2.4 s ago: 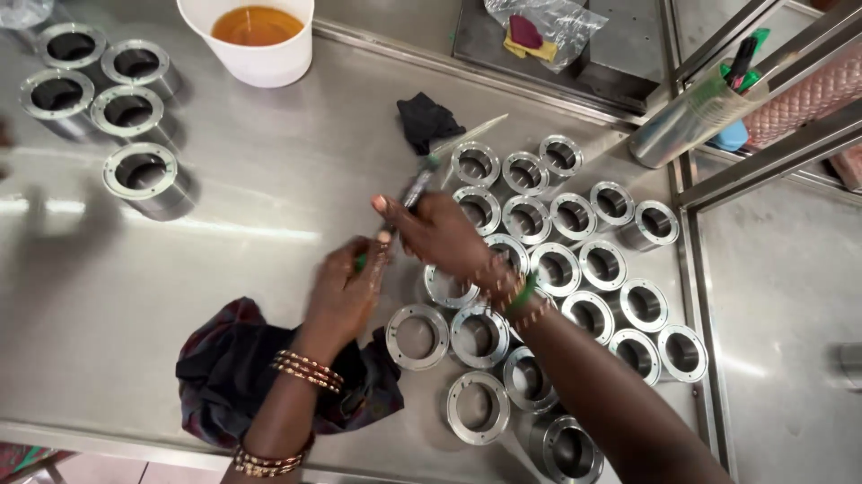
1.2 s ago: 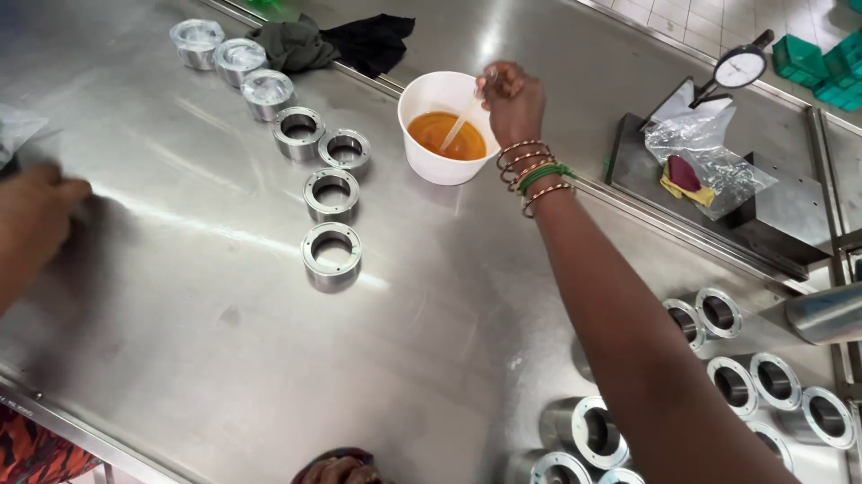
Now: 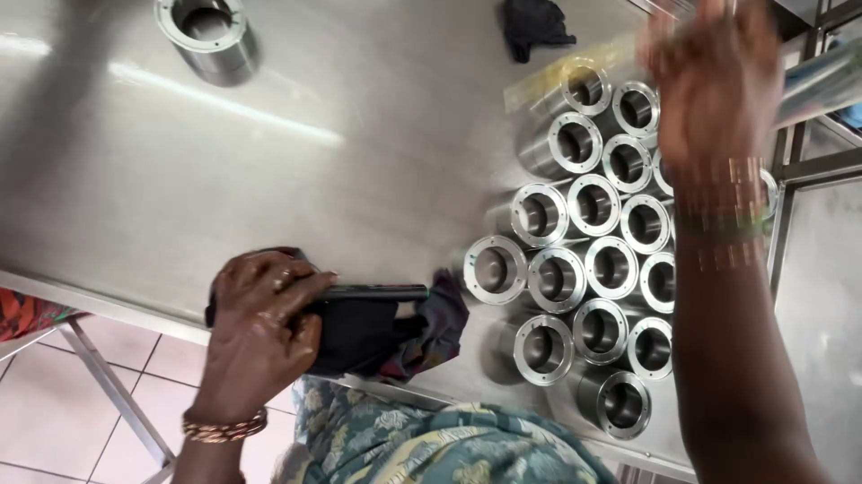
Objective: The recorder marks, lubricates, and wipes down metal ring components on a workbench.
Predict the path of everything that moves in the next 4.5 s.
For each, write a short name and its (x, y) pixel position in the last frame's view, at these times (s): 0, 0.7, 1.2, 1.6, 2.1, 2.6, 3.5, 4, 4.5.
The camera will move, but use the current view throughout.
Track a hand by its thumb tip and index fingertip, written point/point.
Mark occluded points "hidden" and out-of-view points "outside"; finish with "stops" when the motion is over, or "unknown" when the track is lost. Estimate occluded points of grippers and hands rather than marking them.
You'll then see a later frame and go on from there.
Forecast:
green-capped black marker: (361, 292) (352, 286) (361, 213) stops
clear plastic dropper: (593, 67) (569, 208) (568, 253) (589, 239) (595, 255) (620, 223) (669, 215) (687, 225) (693, 206)
steel ring: (494, 269) (494, 269) (494, 269) (494, 269) (494, 269) (452, 270) (426, 255) stops
steel ring: (539, 215) (539, 215) (539, 215) (539, 215) (539, 215) (539, 215) (539, 234) (530, 235) (455, 222)
left hand: (309, 316)/(330, 278) (293, 337)/(314, 294) (292, 333)/(313, 295) (296, 336)/(316, 301) (418, 316)/(424, 274) (469, 306)/(455, 219) (519, 282)/(522, 245) (518, 278)/(498, 249) (550, 268)/(537, 228)
right hand: (711, 11)/(700, 38) (626, 182)/(626, 171) (633, 225)/(634, 211) (650, 217)/(652, 208) (657, 231)/(661, 220) (683, 201)/(685, 194) (733, 199)/(735, 196) (756, 211)/(756, 209) (756, 196)/(759, 190)

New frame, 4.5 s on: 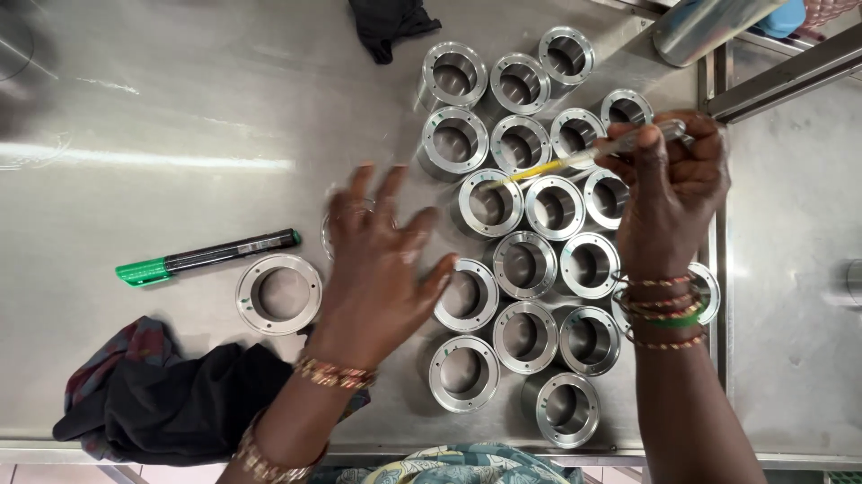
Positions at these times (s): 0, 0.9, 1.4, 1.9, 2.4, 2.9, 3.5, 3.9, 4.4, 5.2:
clear plastic dropper: (590, 156) (616, 159) (563, 125) (516, 96) (567, 77) (575, 52) (511, 32) (531, 4) (604, 54) (632, 36)
steel ring: (490, 203) (486, 205) (399, 204) (395, 201) (395, 205) stops
steel ring: (455, 140) (455, 140) (455, 140) (455, 140) (449, 139) (398, 141) (344, 141) (349, 140) (355, 135) (367, 138)
left hand: (453, 260)/(432, 218) (497, 255)/(468, 227) (413, 207)/(383, 224) (426, 208)/(394, 196) (469, 203)/(439, 163) (431, 170)/(386, 160) (391, 146)/(352, 135) stops
right hand: (649, 131)/(657, 121) (680, 133)/(692, 125) (619, 97)/(634, 81) (567, 62)/(580, 46) (630, 41)/(644, 30) (631, 20)/(647, 9) outside outside (676, 16)/(691, 9) (695, 5)/outside

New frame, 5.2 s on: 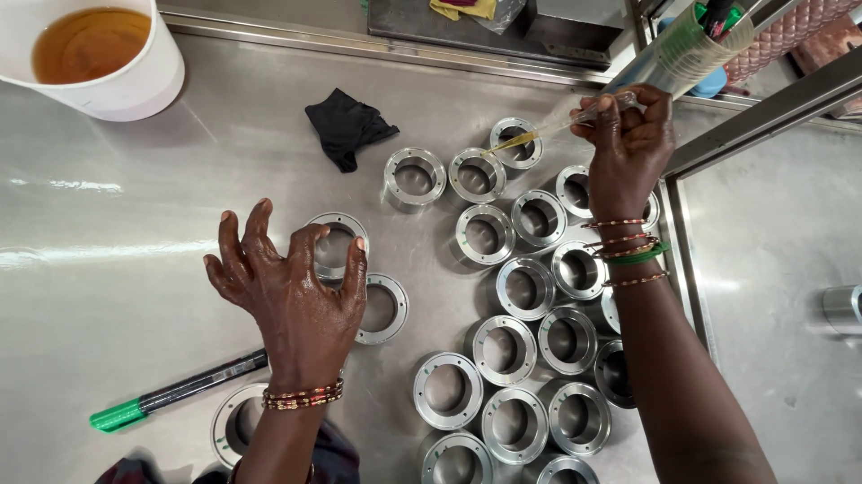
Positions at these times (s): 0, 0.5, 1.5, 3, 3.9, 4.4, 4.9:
clear plastic dropper: (563, 124) (573, 163) (568, 224) (617, 148) (597, 120) (631, 148) (601, 199)
steel ring: (335, 245) (336, 247) (339, 242) (287, 264) (255, 293) stops
steel ring: (477, 175) (477, 175) (477, 175) (337, 214) (299, 232) stops
steel ring: (485, 234) (485, 234) (485, 234) (376, 271) (349, 283) stops
steel ring: (516, 142) (516, 142) (516, 142) (516, 142) (516, 142) (509, 155) (349, 181)
left hand: (362, 246)/(328, 244) (361, 247)/(329, 245) (362, 241)/(332, 242) (353, 275)/(341, 237) (438, 243)/(406, 202) (476, 196)/(500, 162) (386, 248)/(344, 191)
right hand: (609, 97)/(622, 90) (624, 137)/(633, 130) (622, 200)/(632, 187) (664, 125)/(674, 120) (652, 95)/(664, 92) (688, 123)/(693, 119) (646, 180)/(650, 170)

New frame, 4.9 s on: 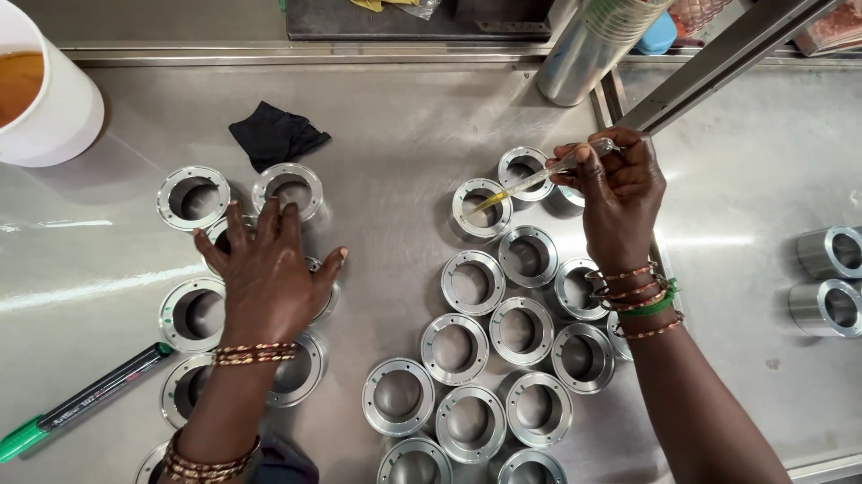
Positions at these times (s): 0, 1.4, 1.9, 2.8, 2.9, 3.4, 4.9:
clear plastic dropper: (544, 175) (598, 155) (619, 136) (658, 160) (659, 163) (680, 185) (699, 161)
steel ring: (481, 207) (481, 207) (446, 216) (320, 233) stops
steel ring: (525, 173) (525, 173) (525, 173) (525, 173) (532, 185) (439, 198) (334, 167)
left hand: (340, 254)/(291, 204) (427, 263)/(409, 224) (456, 243)/(428, 215) (521, 229)/(495, 184) (546, 232)/(524, 191) (457, 222)/(426, 188) (464, 257)/(435, 216)
right hand: (583, 149)/(590, 138) (648, 131)/(658, 125) (669, 111)/(681, 107) (714, 137)/(726, 134) (719, 141)/(731, 136) (744, 163)/(753, 161) (763, 144)/(775, 143)

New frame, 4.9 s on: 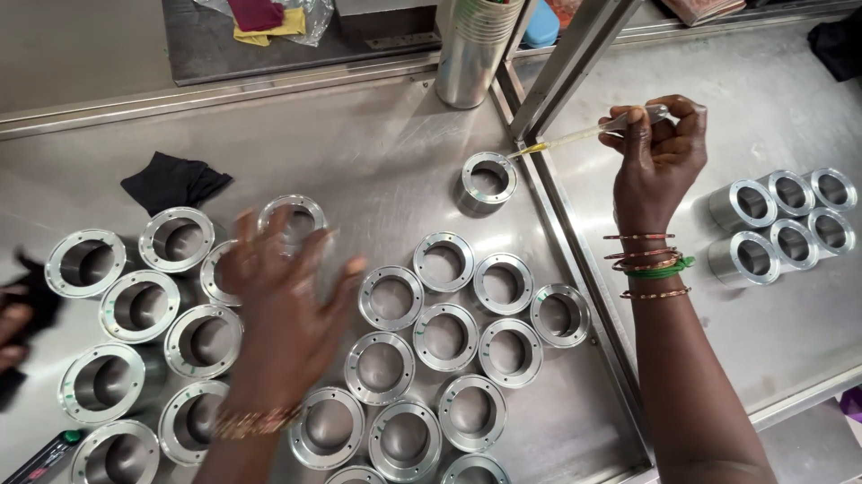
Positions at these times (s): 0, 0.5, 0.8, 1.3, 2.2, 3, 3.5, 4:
clear plastic dropper: (587, 133) (642, 183) (527, 229) (443, 231) (491, 243) (471, 276) (379, 325) (338, 355)
steel ring: (489, 177) (475, 193) (346, 217) (259, 242) stops
steel ring: (391, 297) (391, 297) (391, 297) (391, 297) (391, 297) (297, 299) (174, 364) (174, 364)
left hand: (364, 269)/(334, 233) (490, 218)/(466, 190) (363, 250)/(339, 215) (268, 312)/(239, 277) (285, 376)/(269, 333) (303, 282)/(263, 222) (213, 321)/(138, 293) (155, 403)/(103, 387)
right hand: (638, 107)/(651, 104) (713, 165)/(722, 167) (590, 203)/(599, 195) (482, 196)/(495, 182) (525, 211)/(537, 196) (514, 241)/(524, 224) (404, 288)/(409, 269) (362, 313)/(366, 292)

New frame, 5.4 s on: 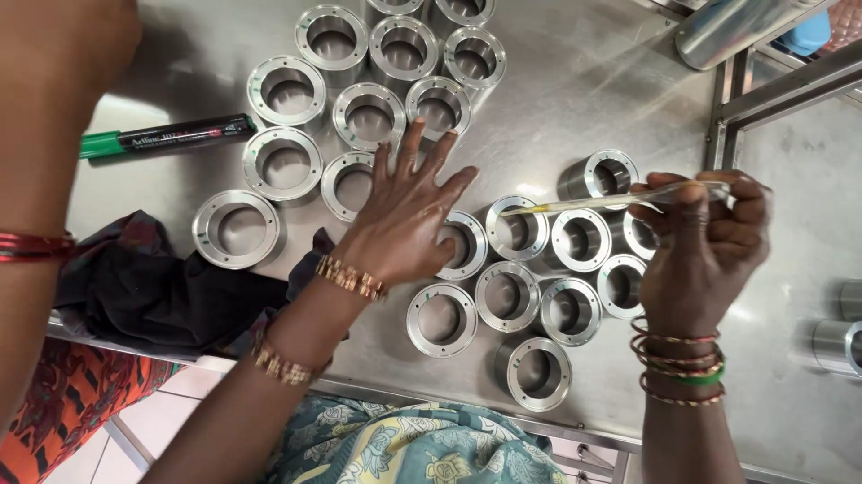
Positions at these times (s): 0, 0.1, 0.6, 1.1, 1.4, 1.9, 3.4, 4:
clear plastic dropper: (614, 200) (633, 210) (601, 217) (633, 198) (663, 228) (646, 246) (658, 258) (688, 238)
steel ring: (454, 245) (455, 245) (398, 186) (375, 183) stops
steel ring: (517, 227) (517, 227) (517, 227) (517, 227) (517, 227) (473, 176) (456, 159) (456, 159)
left hand: (451, 237)/(464, 160) (445, 238)/(472, 153) (378, 188)/(398, 149) (465, 229)/(465, 189) (492, 234)/(488, 201) (466, 174)/(476, 116) (459, 182)/(448, 129) (484, 91)/(498, 51)
right hand: (692, 189)/(702, 182) (714, 202)/(720, 196) (673, 204)/(682, 194) (703, 186)/(715, 179) (733, 213)/(742, 200) (716, 236)/(722, 227) (735, 249)/(739, 242) (776, 242)/(777, 247)

